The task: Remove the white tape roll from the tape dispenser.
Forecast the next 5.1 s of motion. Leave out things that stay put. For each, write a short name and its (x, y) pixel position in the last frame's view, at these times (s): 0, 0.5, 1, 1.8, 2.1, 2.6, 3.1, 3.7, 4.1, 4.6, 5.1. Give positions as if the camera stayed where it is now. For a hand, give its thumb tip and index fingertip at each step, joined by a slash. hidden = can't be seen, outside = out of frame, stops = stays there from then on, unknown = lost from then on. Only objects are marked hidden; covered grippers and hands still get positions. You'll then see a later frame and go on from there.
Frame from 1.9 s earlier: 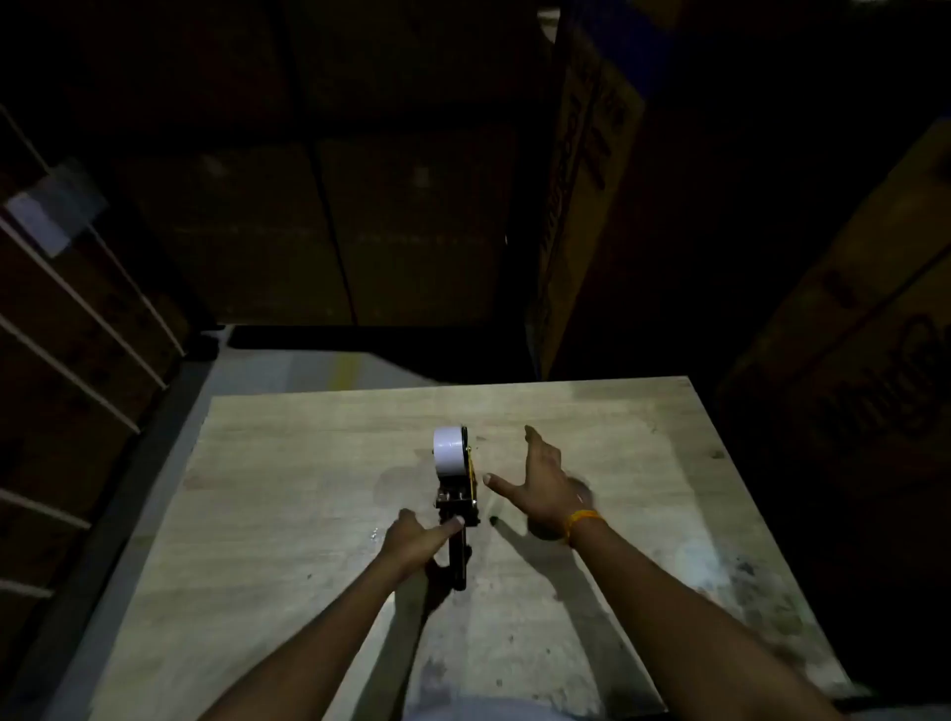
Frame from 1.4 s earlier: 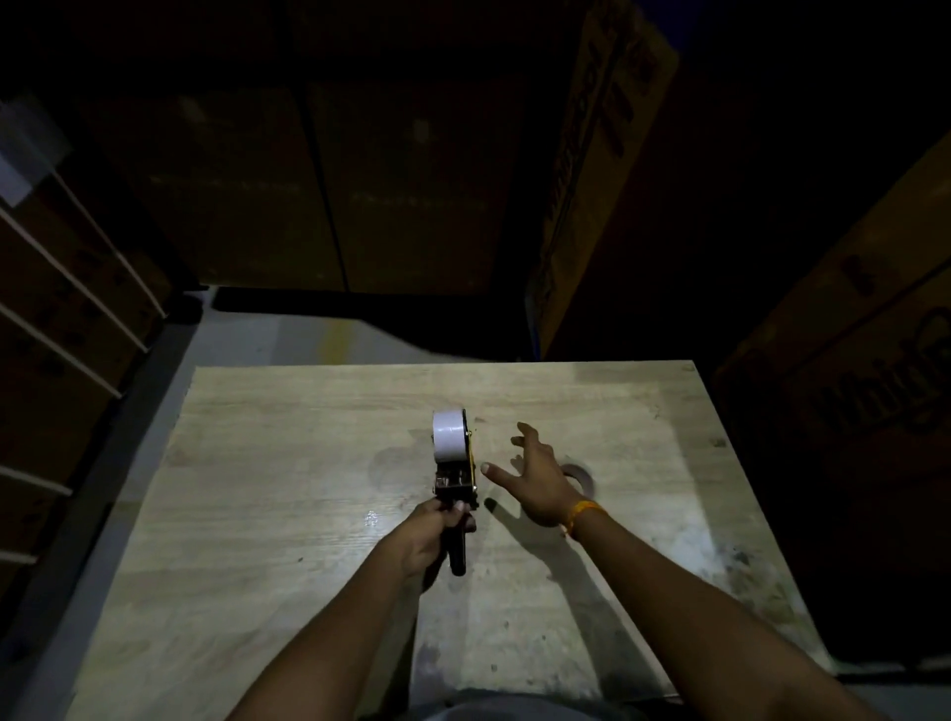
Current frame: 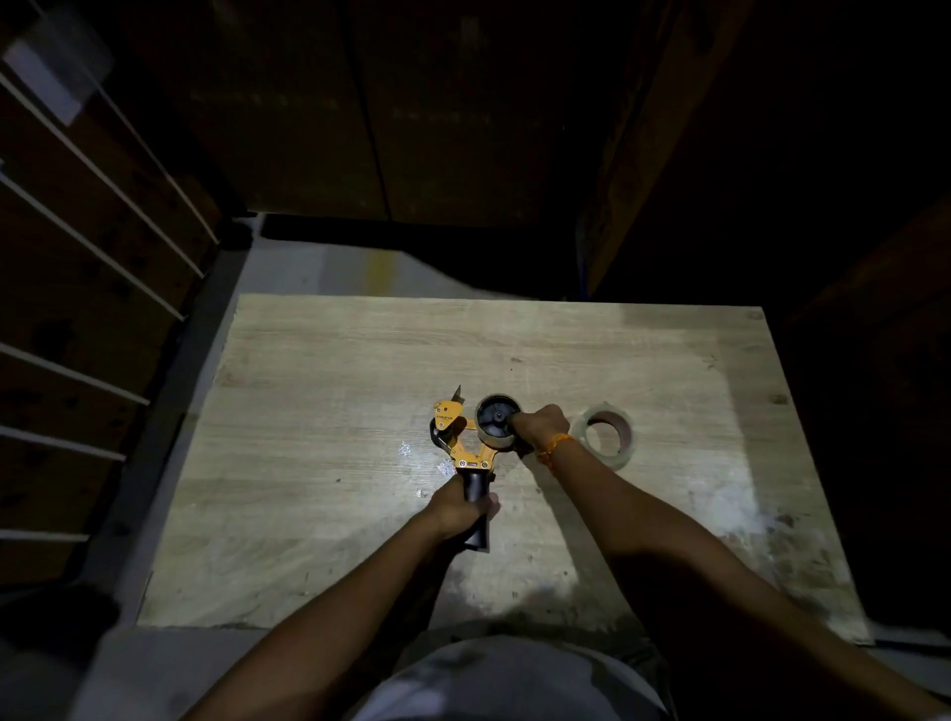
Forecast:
yellow and black tape dispenser: (473, 456) (472, 457) (471, 460) (474, 463) (466, 464) (456, 470) (473, 460) (474, 458) (460, 459) (471, 462) (486, 461)
white tape roll: (499, 421) (499, 421) (498, 423) (496, 422) (487, 420) (481, 424) (480, 406) (480, 407) (476, 408) (470, 404) (507, 414)
left hand: (494, 496)/(486, 483) (502, 508)/(472, 498) (471, 412)/(449, 417) (485, 413)/(466, 403) (481, 410)/(473, 399) (457, 419)/(478, 398) (496, 434)/(481, 388) (498, 444)/(490, 389) (490, 438)/(483, 394) (492, 430)/(464, 381) (532, 394)/(467, 382)
right hand: (504, 426)/(521, 438) (510, 420)/(522, 432) (513, 422)/(523, 431) (513, 420)/(527, 423) (495, 423)/(511, 405) (484, 446)/(483, 406) (488, 440)/(487, 392) (491, 439)/(491, 385) (479, 431)/(483, 396) (494, 435)/(505, 419) (507, 450)/(533, 392)

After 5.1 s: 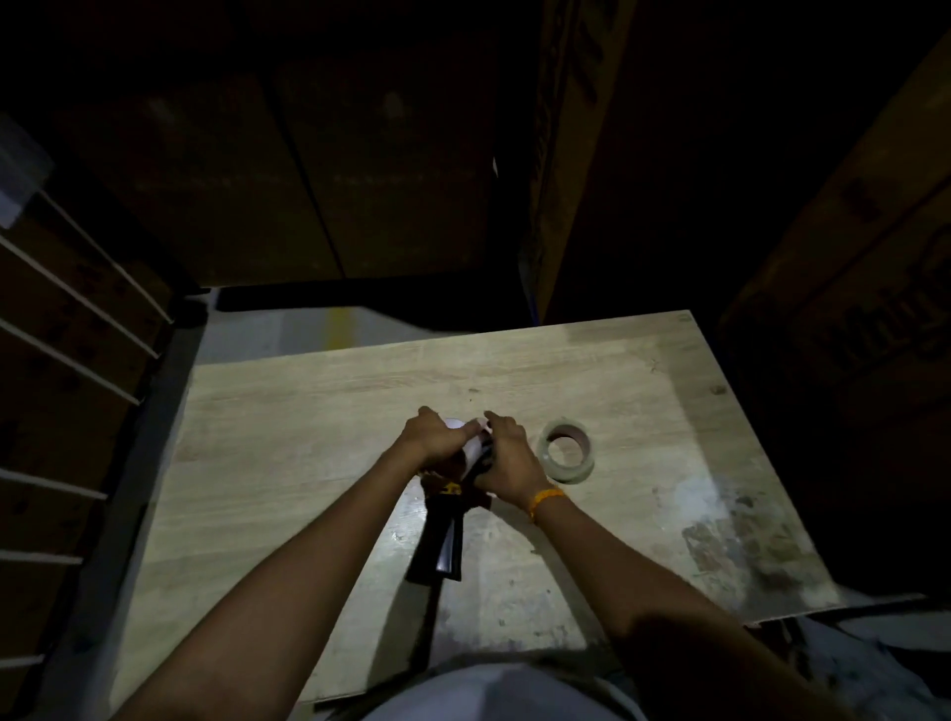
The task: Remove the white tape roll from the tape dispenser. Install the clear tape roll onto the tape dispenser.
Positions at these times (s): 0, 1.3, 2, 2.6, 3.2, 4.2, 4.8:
yellow and black tape dispenser: (453, 491) (449, 489) (447, 486) (443, 484) (443, 486) (438, 486) (430, 493)
white tape roll: (468, 442) (561, 521) stops
clear tape roll: (566, 450) (566, 449) (509, 424) (470, 440) stops
left hand: (487, 418)/(427, 417) (460, 489)/(453, 509) (439, 537)/(423, 549) (454, 558)/(430, 551) (454, 562)/(431, 549) (451, 561)/(427, 555) (457, 582)/(436, 568)
right hand: (472, 476)/(490, 416) (543, 468)/(593, 437) (489, 446)/(527, 391) (455, 469)/(478, 425) (480, 464)/(469, 437) (434, 511)/(426, 472) (439, 505)/(420, 475)

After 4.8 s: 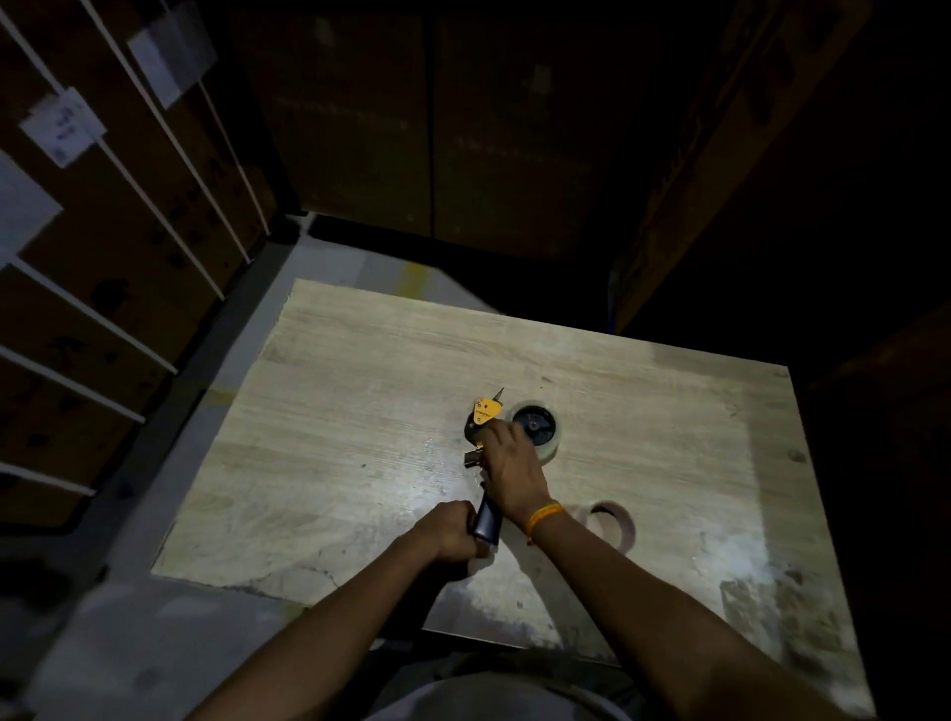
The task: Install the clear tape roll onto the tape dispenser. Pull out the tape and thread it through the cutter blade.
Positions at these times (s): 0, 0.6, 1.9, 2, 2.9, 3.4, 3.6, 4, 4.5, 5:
yellow and black tape dispenser: (487, 462) (504, 461) (504, 462) (503, 462) (510, 462) (523, 446) (530, 439) (532, 440) (537, 425) (546, 411)
clear tape roll: (533, 430) (534, 432) (530, 427) (530, 426) (533, 429) (533, 427) (531, 417) (530, 409) (536, 399) (545, 385)
left hand: (493, 552)/(474, 532) (491, 444)/(484, 446) (481, 449)/(476, 439) (475, 451)/(477, 438) (472, 446)/(467, 443) (494, 391)/(485, 393) (491, 387)/(481, 394) (510, 366)/(497, 373) (526, 322)/(522, 324) (543, 308)/(551, 308)
right hand: (493, 476)/(484, 441) (481, 505)/(506, 512) (489, 503)/(502, 498) (492, 503)/(501, 499) (495, 502)/(519, 509) (512, 478)/(519, 491) (517, 472)/(524, 481) (517, 475)/(526, 480) (520, 463)/(528, 470) (527, 455)/(534, 463)

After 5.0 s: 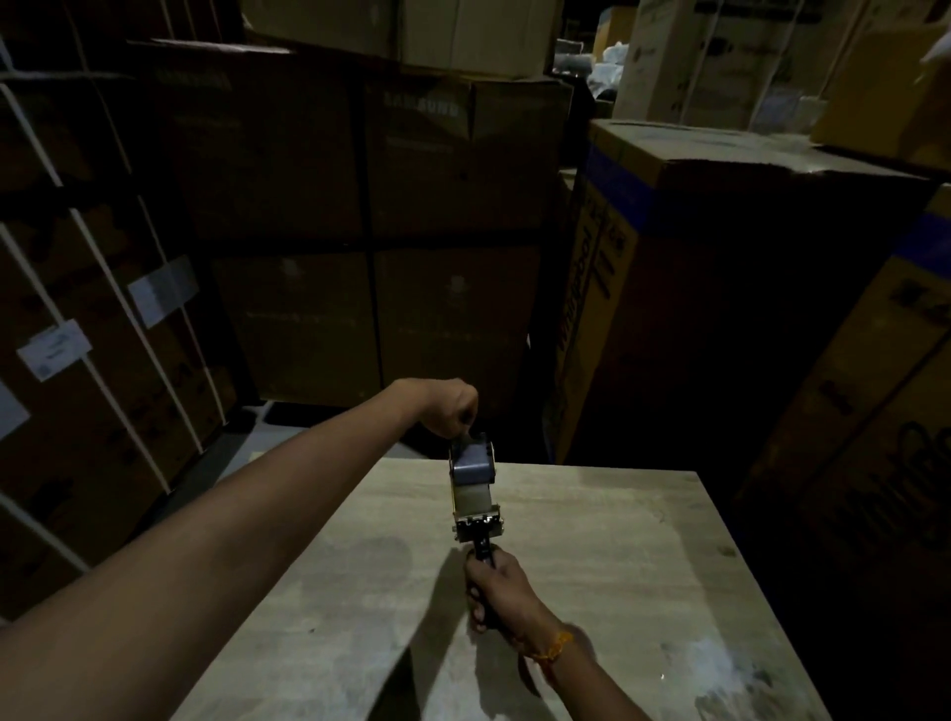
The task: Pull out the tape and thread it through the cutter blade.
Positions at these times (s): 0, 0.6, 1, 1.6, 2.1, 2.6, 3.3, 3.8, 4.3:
yellow and black tape dispenser: (477, 520) (479, 518) (483, 512) (493, 510) (482, 505) (492, 513) (474, 548) (466, 573) (468, 575)
clear tape roll: (473, 497) (476, 496) (477, 489) (488, 488) (490, 487) (492, 485) (494, 520) (489, 539) (488, 538)
left hand: (461, 432)/(466, 430) (464, 426)/(470, 426) (463, 417)/(467, 420) (473, 414)/(479, 416) (474, 408)/(478, 411) (449, 424)/(448, 430) (423, 597)/(426, 602) (413, 626)/(417, 630) (429, 622)/(439, 627)
right hand: (466, 566)/(473, 573) (468, 567)/(472, 570) (479, 523)/(467, 557) (486, 520)/(485, 556) (486, 499)/(483, 563) (456, 525)/(470, 554) (464, 585)/(467, 584) (453, 604)/(477, 614) (496, 599)/(520, 599)

